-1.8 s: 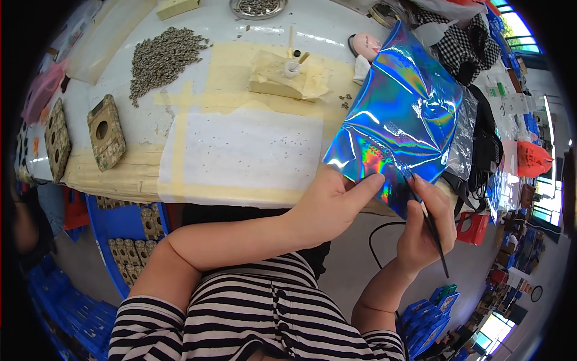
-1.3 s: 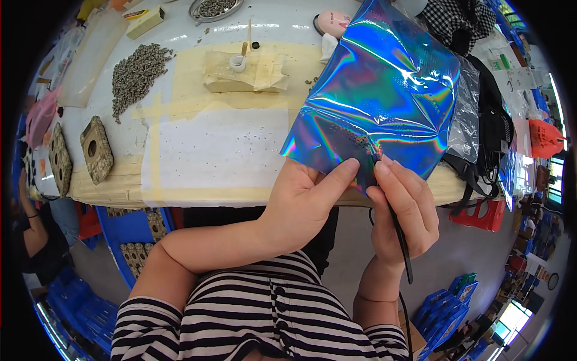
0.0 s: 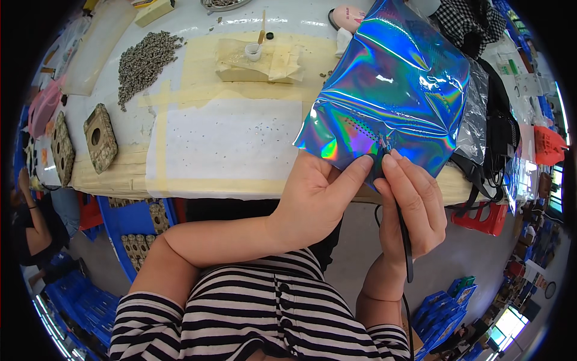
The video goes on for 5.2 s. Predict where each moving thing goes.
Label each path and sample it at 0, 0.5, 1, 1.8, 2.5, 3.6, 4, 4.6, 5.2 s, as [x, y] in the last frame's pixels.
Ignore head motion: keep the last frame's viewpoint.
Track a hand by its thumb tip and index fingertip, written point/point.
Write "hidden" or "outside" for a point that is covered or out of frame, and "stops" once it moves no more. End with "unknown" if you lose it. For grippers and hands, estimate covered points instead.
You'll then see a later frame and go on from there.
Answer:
holographic blue sheet: [393, 90] [393, 92] [393, 92] [395, 92] [405, 62] [400, 90] stops
black tweezers: [403, 221] [405, 224] [407, 227] [409, 232] [345, 129] [418, 212] [411, 212] [412, 214] [406, 214]
left hand: [367, 161]/[382, 153] [368, 162]/[380, 150] [368, 161]/[381, 146] [369, 162]/[380, 156] [379, 177]/[378, 128] [373, 158]/[390, 142] [367, 160]/[383, 146] [367, 158]/[385, 143] [369, 159]/[385, 141]
right hand: [373, 174]/[389, 157] [374, 177]/[390, 159] [376, 181]/[393, 162] [376, 188]/[393, 170] [300, 124]/[300, 108] [387, 178]/[405, 157] [379, 178]/[397, 158] [381, 180]/[399, 160] [378, 176]/[392, 156]

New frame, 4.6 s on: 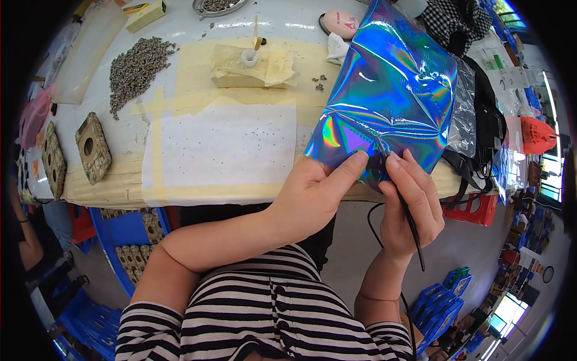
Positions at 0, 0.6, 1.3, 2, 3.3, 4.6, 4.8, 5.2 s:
holographic blue sheet: [391, 92] [390, 91] [394, 81] [391, 57] [389, 90] [394, 61] [391, 61] [385, 82]
black tweezers: [406, 209] [400, 209] [371, 223] [346, 135] [402, 200] [328, 122] [337, 122] [413, 185]
left hand: [360, 158]/[376, 143] [362, 159]/[377, 141] [367, 169]/[370, 166] [371, 168]/[372, 133] [356, 150]/[374, 138] [368, 169]/[366, 130] [366, 161]/[368, 128] [360, 145]/[380, 130]
right hand: [374, 179]/[391, 159] [371, 174]/[384, 155] [327, 181]/[330, 157] [297, 134]/[297, 115] [371, 166]/[384, 146] [287, 123]/[285, 109] [289, 124]/[288, 106] [375, 154]/[388, 132]

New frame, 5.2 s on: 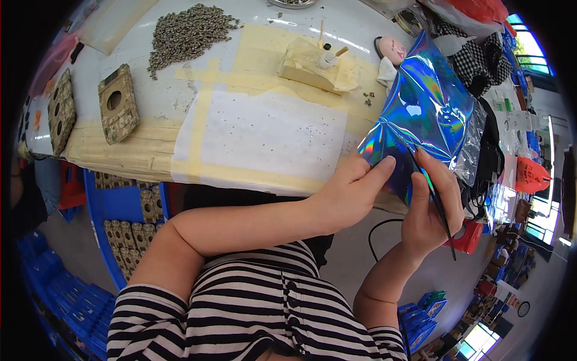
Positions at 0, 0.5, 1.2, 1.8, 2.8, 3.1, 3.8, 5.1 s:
black tweezers: [435, 200] [423, 205] [422, 205] [422, 205] [417, 206] [418, 206] [422, 206] [412, 174]
left hand: [395, 160]/[409, 151] [389, 158]/[408, 151] [391, 160]/[405, 147] [391, 161]/[407, 152] [392, 161]/[405, 142] [393, 157]/[413, 149] [392, 163]/[408, 147] [388, 169]/[399, 157]

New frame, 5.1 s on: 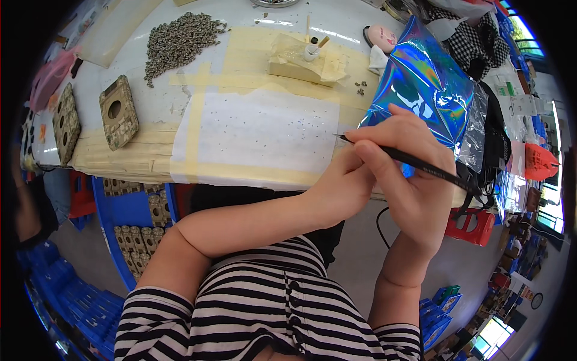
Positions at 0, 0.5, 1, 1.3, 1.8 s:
holographic blue sheet: [422, 94] [427, 81] [428, 85] [427, 80] [424, 82]
black tweezers: [408, 160] [373, 104] [370, 95] [376, 98] [373, 114]
left hand: [386, 158]/[397, 146] [394, 165]/[397, 142] [394, 165]/[393, 138] stops
right hand: [359, 148]/[362, 135] [327, 113]/[336, 105] [322, 114]/[331, 107] [330, 109]/[337, 106] [330, 113]/[333, 123]

